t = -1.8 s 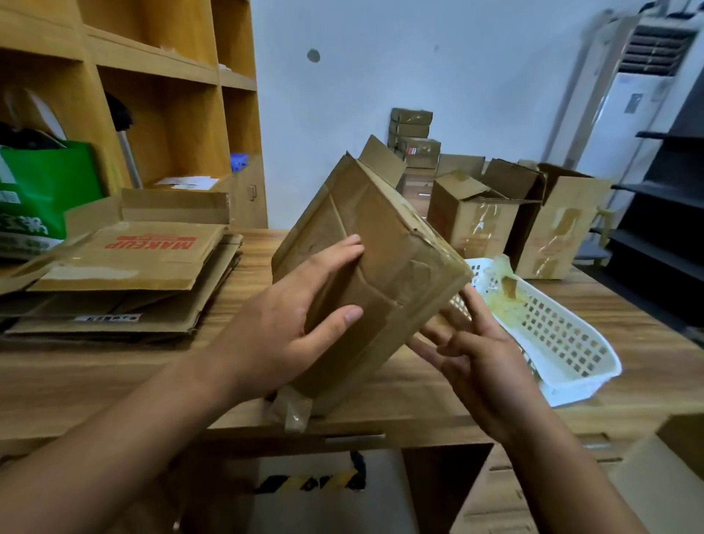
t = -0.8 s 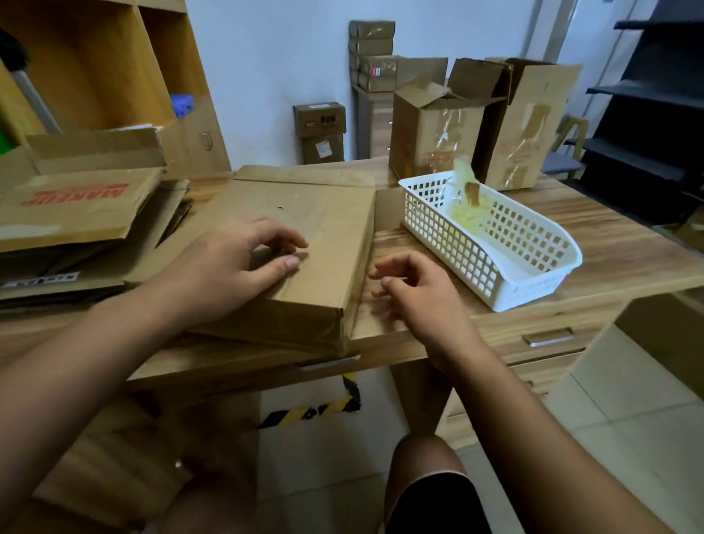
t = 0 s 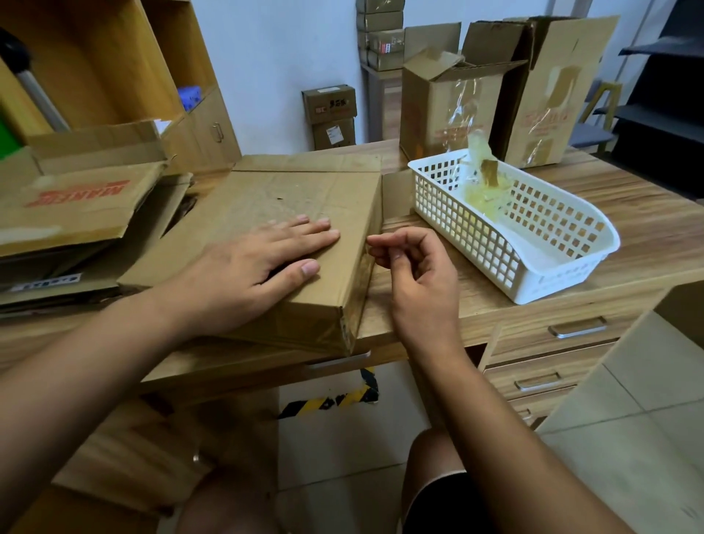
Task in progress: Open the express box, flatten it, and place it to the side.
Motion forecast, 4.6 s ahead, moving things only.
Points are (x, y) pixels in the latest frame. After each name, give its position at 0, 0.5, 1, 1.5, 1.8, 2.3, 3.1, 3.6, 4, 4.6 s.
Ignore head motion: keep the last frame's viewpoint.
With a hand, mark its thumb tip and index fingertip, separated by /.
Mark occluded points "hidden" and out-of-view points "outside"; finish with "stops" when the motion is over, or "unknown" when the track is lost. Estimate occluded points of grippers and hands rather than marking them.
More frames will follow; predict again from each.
strip of clear packing tape: hidden hidden hidden hidden hidden hidden (363, 282) (366, 325) (361, 304) (366, 353)
right hand: (395, 250)/(383, 240) (389, 252)/(381, 238) (396, 248)/(384, 239) (402, 248)/(395, 238) (393, 257)/(383, 248) (390, 254)/(387, 245) (373, 261)/(368, 255) (379, 315)/(374, 314) (368, 298)/(361, 283) (387, 358)/(382, 365)

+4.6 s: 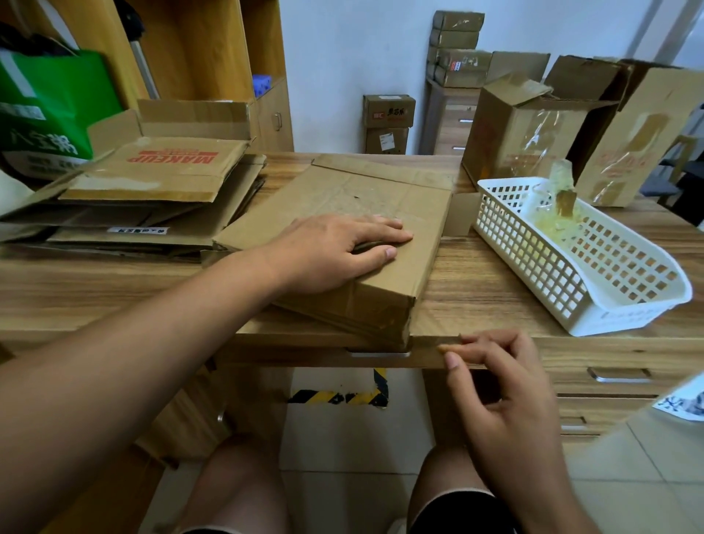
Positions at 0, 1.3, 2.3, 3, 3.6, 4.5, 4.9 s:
plain shallow cardboard box: (350, 233) (345, 234) (335, 237) (339, 235) (334, 235) (335, 227) (336, 228)
strip of clear packing tape: (429, 348) (425, 348) (448, 290) (354, 338) (451, 280) (564, 193) (553, 229)
left hand: (394, 248)/(414, 229) (395, 248)/(411, 229) (390, 266)/(412, 234) (402, 258)/(418, 226) (397, 264)/(415, 228) (403, 268)/(425, 227) (402, 267)/(423, 227)
right hand: (449, 357)/(444, 362) (394, 357)/(434, 308) (457, 298)/(460, 290) (358, 357)/(358, 339) (461, 288)/(446, 267) (572, 193)/(572, 174) (547, 225)/(552, 216)

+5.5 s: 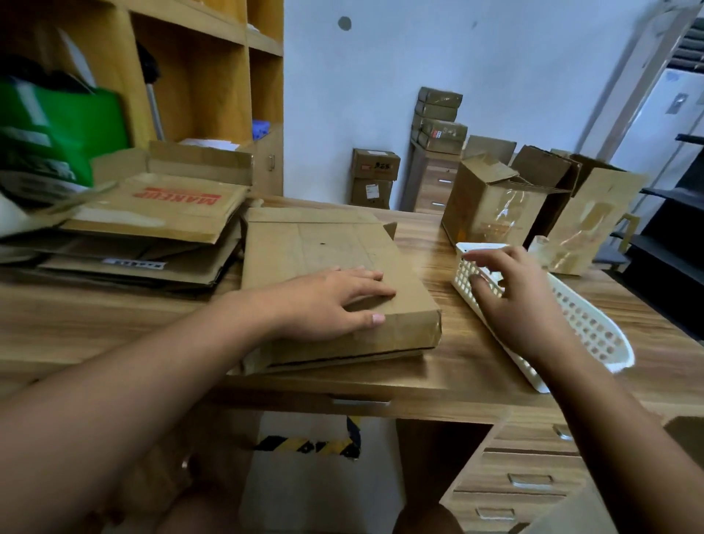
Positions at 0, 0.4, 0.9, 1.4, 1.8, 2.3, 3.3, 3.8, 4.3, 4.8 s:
plain shallow cardboard box: (328, 280) (329, 281) (324, 278) (316, 282) (317, 285) (324, 283) (331, 291) (329, 287) (334, 288) (340, 298)
left hand: (385, 313)/(402, 282) (351, 297)/(360, 276) (311, 298)/(318, 280) (287, 354)/(304, 288) (272, 340)/(293, 299) (275, 303)/(289, 288) (278, 280)/(282, 268) (282, 277)/(285, 265) (281, 284)/(285, 264) (290, 317)/(305, 302)
right hand: (471, 279)/(461, 259) (394, 322)/(388, 289) (390, 356)/(395, 287) (395, 358)/(396, 290) (403, 330)/(396, 291) (411, 328)/(431, 290) (393, 370)/(418, 311) (388, 327)/(418, 300) (417, 340)/(424, 307) (435, 363)/(431, 331)

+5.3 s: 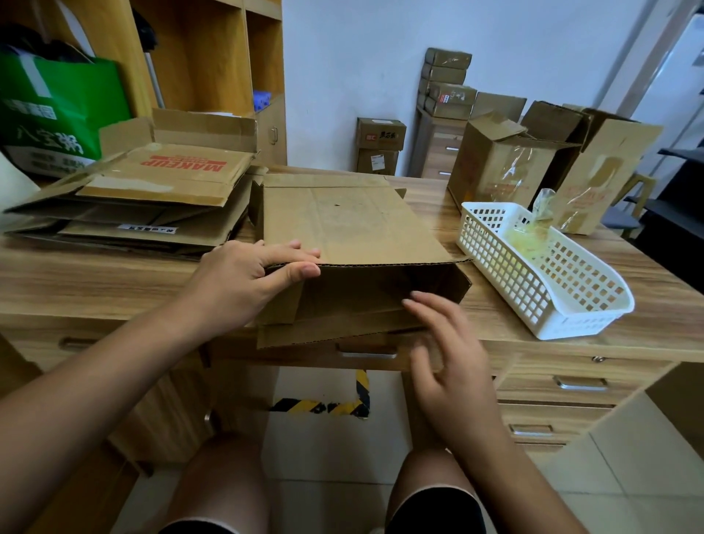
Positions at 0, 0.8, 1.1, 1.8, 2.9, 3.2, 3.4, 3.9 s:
plain shallow cardboard box: (350, 251) (351, 248) (363, 249) (356, 258) (352, 269) (354, 264) (357, 254) (345, 271)
left hand: (315, 263)/(324, 252) (321, 268)/(333, 258) (336, 291)/(348, 269) (350, 325)/(368, 285) (313, 300)/(284, 259) (304, 295)/(281, 263) (302, 284)/(282, 244) (299, 294)/(305, 264)
right hand: (421, 340)/(407, 301) (293, 355)/(276, 328) (282, 378)/(255, 357) (425, 270)/(409, 245) (402, 291)/(452, 259) (403, 293)/(449, 251) (402, 284)/(441, 249) (398, 295)/(408, 268)

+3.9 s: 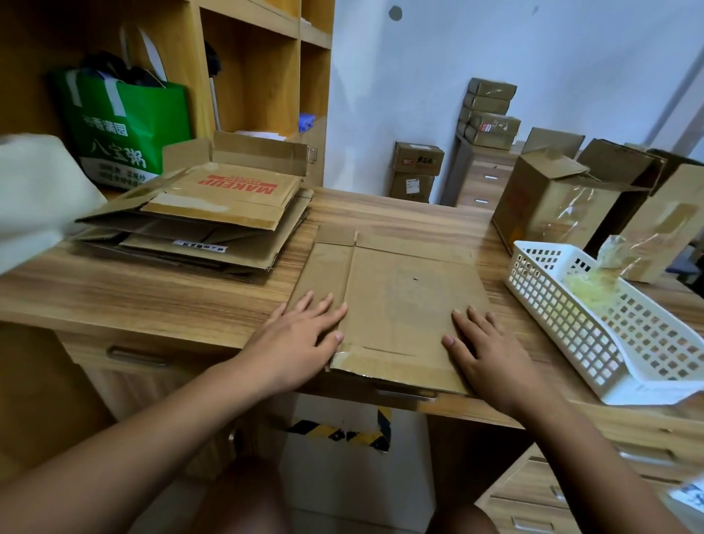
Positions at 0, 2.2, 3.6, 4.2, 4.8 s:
plain shallow cardboard box: (391, 306) (328, 164) (221, 211) stops
left hand: (344, 327)/(351, 295) (246, 205)/(243, 146) (183, 212)/(180, 209) (181, 211)/(191, 197) (182, 212)/(192, 196)
right hand: (445, 336)/(454, 306) (373, 216)/(419, 184) (241, 217)/(251, 202) stops

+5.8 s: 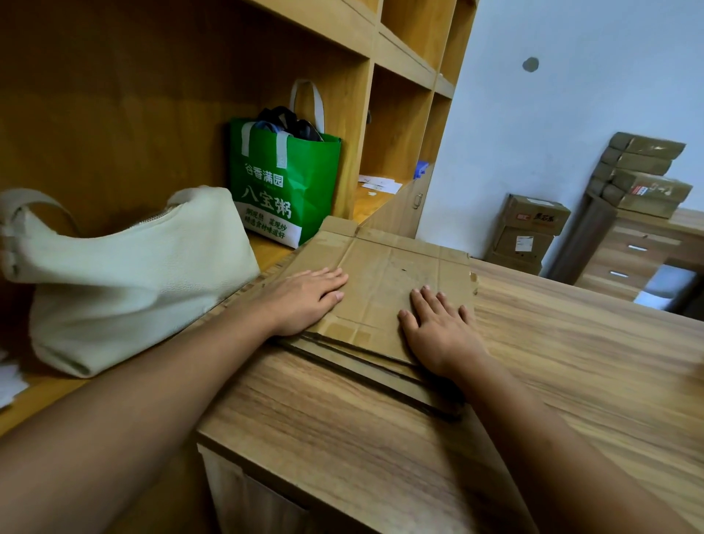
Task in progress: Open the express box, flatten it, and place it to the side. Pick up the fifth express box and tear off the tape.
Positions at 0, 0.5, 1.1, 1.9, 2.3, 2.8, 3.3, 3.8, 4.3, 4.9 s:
plain shallow cardboard box: (380, 286) (382, 289) (386, 271) stops
left hand: (342, 290)/(349, 268) (344, 291)/(349, 280) (514, 401)/(512, 359) outside/(603, 512) outside outside/(606, 522) outside/(603, 520) outside/(602, 525) outside/(604, 530) outside/(604, 517)
right hand: (404, 308)/(414, 285) (405, 307)/(411, 293) (583, 353)/(567, 325) outside outside outside outside outside outside outside

